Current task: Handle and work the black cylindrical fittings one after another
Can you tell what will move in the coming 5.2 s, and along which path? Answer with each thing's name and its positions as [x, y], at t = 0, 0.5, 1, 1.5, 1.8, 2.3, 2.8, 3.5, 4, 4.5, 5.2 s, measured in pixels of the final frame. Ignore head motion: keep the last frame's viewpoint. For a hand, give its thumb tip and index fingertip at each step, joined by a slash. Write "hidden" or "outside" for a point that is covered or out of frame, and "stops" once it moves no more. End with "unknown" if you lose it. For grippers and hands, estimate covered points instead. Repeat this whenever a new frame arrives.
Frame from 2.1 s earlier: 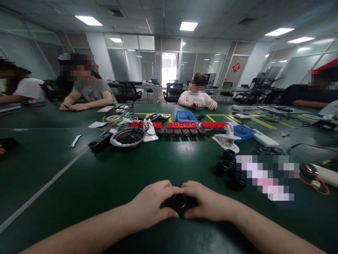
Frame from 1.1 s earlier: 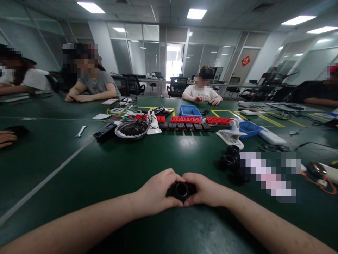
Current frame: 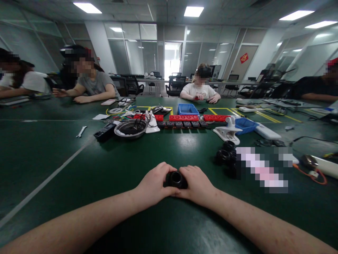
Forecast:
right hand: [171, 194]/[180, 181] [177, 193]/[182, 182] [182, 193]/[178, 183] [175, 196]/[175, 177] [182, 196]/[180, 183] [176, 199]/[176, 180] [174, 192]/[181, 182] [177, 194]/[181, 182] [177, 196]/[180, 183] [180, 197]/[175, 180] [178, 194]/[175, 178]

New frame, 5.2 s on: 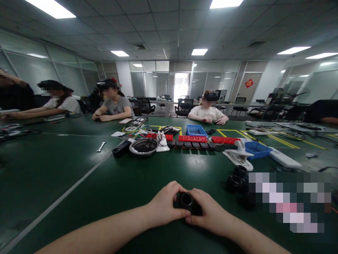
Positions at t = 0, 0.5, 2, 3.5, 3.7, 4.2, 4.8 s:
right hand: [187, 221]/[184, 202] [184, 213]/[190, 205] [181, 216]/[189, 204] [184, 221]/[185, 201] [191, 224]/[185, 207] [185, 223]/[184, 201] [182, 224]/[187, 201]

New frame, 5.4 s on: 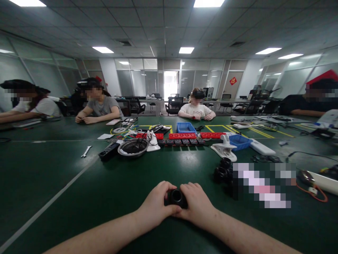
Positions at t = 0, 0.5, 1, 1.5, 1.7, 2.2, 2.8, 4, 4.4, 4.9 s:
black cylindrical fitting body: [176, 198] [177, 197] [173, 203] [170, 197] [163, 189] [132, 180] [98, 170] stops
black fitting ring nut: [176, 200] [177, 199] [176, 200] [189, 184] [187, 187] [183, 191] [178, 194] [90, 154] [93, 158] [95, 163]
left hand: [177, 209]/[176, 192] [180, 213]/[177, 193] [180, 213]/[176, 197] [177, 211]/[172, 194] [170, 201]/[166, 186] unknown
right hand: [173, 213]/[180, 198] [176, 222]/[178, 197] [168, 217]/[167, 190] [184, 186]/[187, 175] [182, 189]/[182, 185] [180, 196]/[180, 187] [192, 182]/[187, 183] [181, 189]/[181, 194] [181, 190]/[182, 197] [180, 191]/[181, 197]

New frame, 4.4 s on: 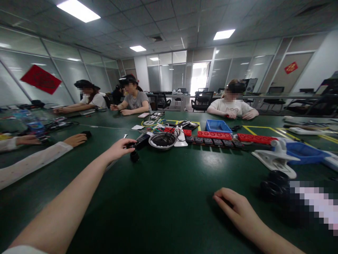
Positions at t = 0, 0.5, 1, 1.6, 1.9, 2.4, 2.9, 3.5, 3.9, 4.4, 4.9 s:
black fitting ring nut: [131, 145] [132, 150] [133, 152] stops
black cylindrical fitting with nut: [278, 180] [278, 180] [278, 180] [281, 178] [249, 168] [197, 211] [198, 211] [199, 200] [198, 201] [198, 198] [199, 198]
left hand: [136, 149]/[137, 142] [136, 155]/[137, 148] [153, 148]/[154, 139] unknown
right hand: [215, 197]/[215, 204] [214, 197]/[214, 204] [224, 194]/[225, 211] [275, 172]/[283, 177] [246, 163]/[243, 161] [203, 234]/[189, 206] [200, 225]/[201, 212] [196, 221]/[195, 196] [199, 220]/[201, 204] [210, 217]/[195, 195] [198, 220]/[195, 195]

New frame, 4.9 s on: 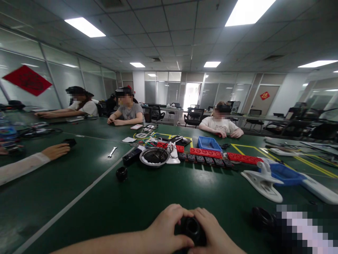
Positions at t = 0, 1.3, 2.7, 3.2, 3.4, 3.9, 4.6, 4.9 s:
black cylindrical fitting with nut: [191, 229] [191, 228] [192, 234] [191, 230] [192, 234] [191, 230] [192, 234] [193, 238]
left hand: [191, 250]/[192, 220] [194, 249]/[188, 219] outside/[194, 225] [189, 253]/[194, 221] outside/[194, 225] [191, 253]/[191, 222] outside/[194, 223] outside/[194, 229]
right hand: outside/[187, 225] [187, 244]/[195, 232] outside/[195, 237] [200, 251]/[189, 232] outside/[196, 238] outside/[188, 231] outside/[187, 229] outside/[196, 240]

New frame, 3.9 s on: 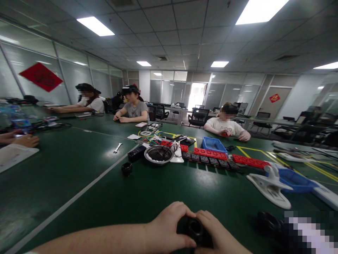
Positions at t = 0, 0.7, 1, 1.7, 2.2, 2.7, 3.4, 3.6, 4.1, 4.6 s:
black cylindrical fitting with nut: [194, 229] [195, 232] [196, 237] [196, 233] [194, 228] [197, 237] [195, 234] [195, 236] [195, 235] [195, 233]
left hand: [194, 251]/[195, 220] [192, 253]/[197, 221] outside/[197, 228] [195, 253]/[202, 222] [192, 246]/[193, 218] outside/[200, 228] outside/[197, 226] outside/[195, 227] outside/[198, 226] outside/[194, 224]
right hand: [199, 253]/[191, 229] outside/[190, 228] [200, 253]/[200, 239] [205, 253]/[193, 233] [190, 249]/[198, 233] outside/[201, 240] outside/[199, 239] outside/[200, 239] outside/[196, 240] outside/[196, 233]

